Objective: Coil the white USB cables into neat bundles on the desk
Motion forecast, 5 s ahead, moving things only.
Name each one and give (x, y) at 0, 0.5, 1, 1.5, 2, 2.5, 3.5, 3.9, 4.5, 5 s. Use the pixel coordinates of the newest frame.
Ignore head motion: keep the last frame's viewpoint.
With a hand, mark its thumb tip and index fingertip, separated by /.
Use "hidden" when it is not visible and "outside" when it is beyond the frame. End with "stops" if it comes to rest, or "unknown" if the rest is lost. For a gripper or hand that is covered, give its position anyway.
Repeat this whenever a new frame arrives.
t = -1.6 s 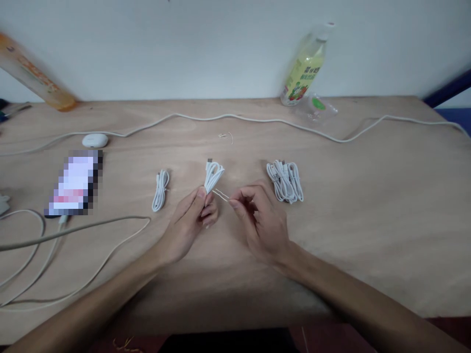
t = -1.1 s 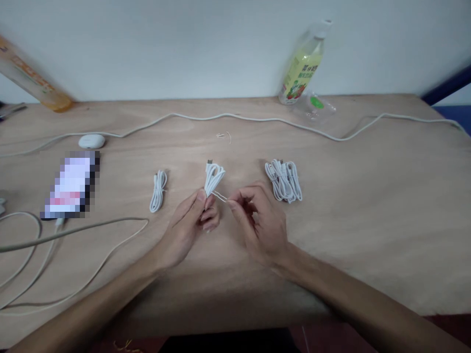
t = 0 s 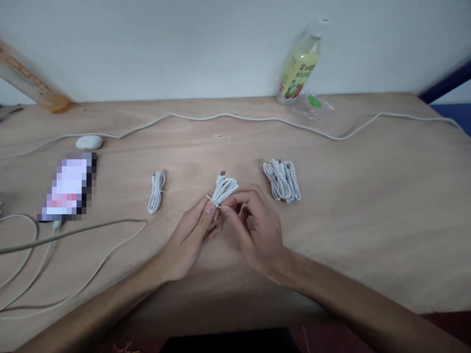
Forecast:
coiled white USB cable: (219, 196) (222, 197) (224, 198) (215, 200) (217, 206) (221, 196) (222, 195) (220, 195) (218, 194) (218, 201)
left hand: (218, 201)/(216, 224) (226, 204)/(222, 226) (226, 204)/(216, 229) (216, 203)/(195, 232) (220, 201)/(204, 238) (217, 201)/(223, 199) (218, 201)/(225, 197) (218, 205)/(230, 192) (216, 201)/(219, 203) (223, 202)/(217, 204)
right hand: (226, 205)/(222, 211) (226, 208)/(224, 212) (224, 210)/(221, 213) (218, 210)/(216, 212) (213, 210)/(224, 217) (216, 203)/(224, 209) (216, 201)/(219, 209) (218, 200)/(226, 218) (217, 201)/(224, 217) (226, 204)/(226, 219)

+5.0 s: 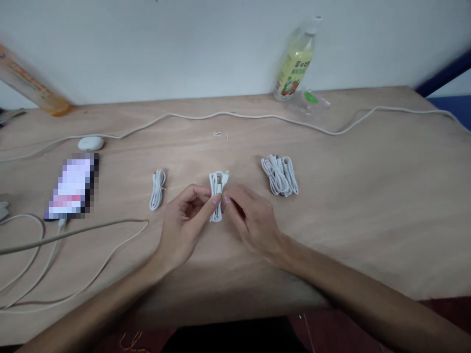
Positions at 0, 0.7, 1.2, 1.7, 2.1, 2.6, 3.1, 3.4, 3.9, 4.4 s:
coiled white USB cable: (217, 196) (216, 203) (216, 199) (217, 204) (217, 199) (218, 203) (217, 208) (217, 208) (214, 200) (213, 195)
white twist tie: hidden (227, 189) (220, 198) (221, 198) (221, 199) (220, 200) (219, 201) (219, 200) (220, 196) (219, 195)
left hand: (222, 197)/(216, 198) (221, 204)/(224, 191) (218, 195)/(212, 181) (219, 195)/(224, 195) (224, 209)/(225, 209) (222, 199)/(220, 198) (222, 199)/(220, 187) (223, 198)/(220, 189) (219, 192)/(214, 180) (218, 193)/(208, 174)
right hand: (225, 198)/(225, 213) (228, 196)/(226, 211) (224, 201)/(231, 217) (227, 202)/(226, 217) (228, 198)/(229, 215) (226, 201)/(227, 215) (229, 203)/(219, 210) (229, 203)/(218, 209) (225, 198)/(220, 197) (223, 188)/(226, 203)

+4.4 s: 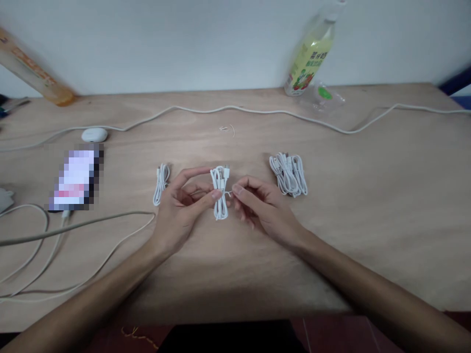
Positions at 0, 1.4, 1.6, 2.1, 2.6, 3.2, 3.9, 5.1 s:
coiled white USB cable: (220, 192) (228, 196) (227, 195) (225, 194) (227, 199) (228, 201) (221, 205) (220, 195)
left hand: (225, 191)/(215, 170) (232, 200)/(223, 174) (230, 197)/(223, 171) (227, 194)/(220, 170) (229, 196)/(226, 175) (231, 194)/(236, 183) (230, 195)/(238, 181) (228, 198)/(228, 192)
right hand: (231, 185)/(232, 201) (227, 197)/(236, 205) (229, 195)/(236, 205) (231, 191)/(237, 199) (228, 191)/(238, 199) (236, 180)/(231, 181) (235, 181)/(230, 196) (235, 187)/(243, 195)

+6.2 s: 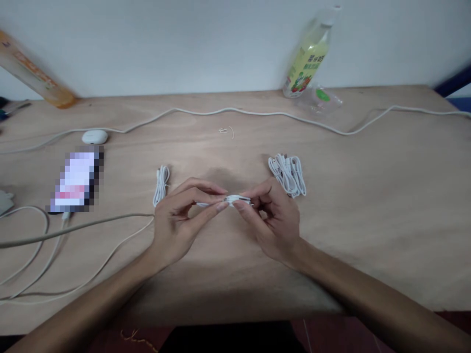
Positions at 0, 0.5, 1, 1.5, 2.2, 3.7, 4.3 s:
left hand: (226, 204)/(228, 205) (225, 196)/(229, 192) (231, 201)/(230, 197) (229, 204)/(231, 197) (229, 203)/(233, 196) (226, 197)/(233, 196) (228, 199)/(236, 200)
right hand: (233, 201)/(242, 204) (234, 201)/(241, 203) (235, 205)/(241, 207) (234, 203)/(242, 204) (237, 204)/(243, 203) (233, 216)/(232, 200) (235, 216)/(234, 204)

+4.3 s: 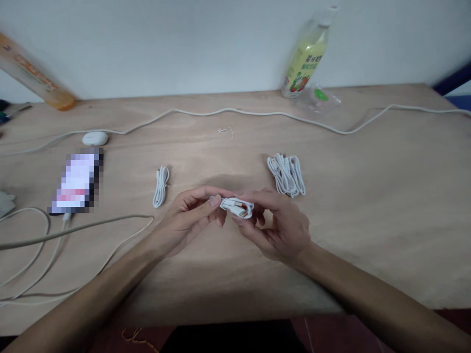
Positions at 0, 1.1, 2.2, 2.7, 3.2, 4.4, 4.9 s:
coiled white USB cable: (233, 206) (230, 204) (234, 200) (283, 157) (305, 169) (299, 175) (299, 175)
coiled white USB cable: (161, 186) (161, 186) (161, 186) (161, 186) (161, 186) (159, 175) (219, 188)
left hand: (227, 198)/(235, 199) (237, 208)/(246, 210) (237, 213)/(247, 227) (231, 204)/(242, 218) (227, 201)/(234, 212) (166, 181)/(171, 161) (217, 194)/(214, 176)
right hand: (234, 215)/(232, 203) (231, 187)/(225, 191) (228, 193)/(225, 205) (269, 150)/(263, 165) (295, 159)/(293, 155) (308, 145)/(299, 148) (238, 179)/(237, 176)

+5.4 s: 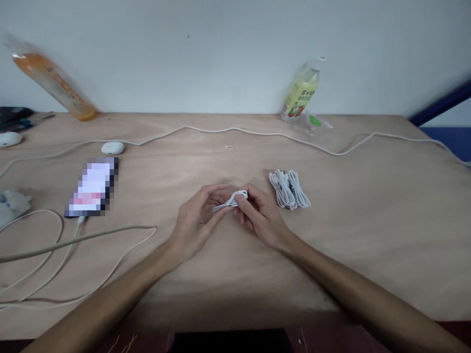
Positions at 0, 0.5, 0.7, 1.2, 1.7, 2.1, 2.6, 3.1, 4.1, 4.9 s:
coiled white USB cable: (231, 201) (231, 202) (230, 200) (232, 207) (230, 211) (230, 211) (230, 213) (230, 212) (227, 201) (227, 207)
left hand: (231, 207)/(229, 188) (231, 209)/(232, 194) (232, 209)/(233, 198) (232, 206)/(236, 208) (238, 209)/(238, 208) (237, 208)/(238, 207) (238, 211)/(237, 209) (236, 210)/(237, 208) (232, 205)/(238, 201) (232, 205)/(238, 206)
right hand: (232, 194)/(234, 206) (238, 189)/(233, 199) (239, 189)/(234, 198) (235, 194)/(235, 201) (230, 199)/(233, 203) (230, 199)/(232, 203) (230, 200)/(231, 202) (231, 200)/(231, 200) (229, 203)/(234, 211) (226, 211)/(232, 221)

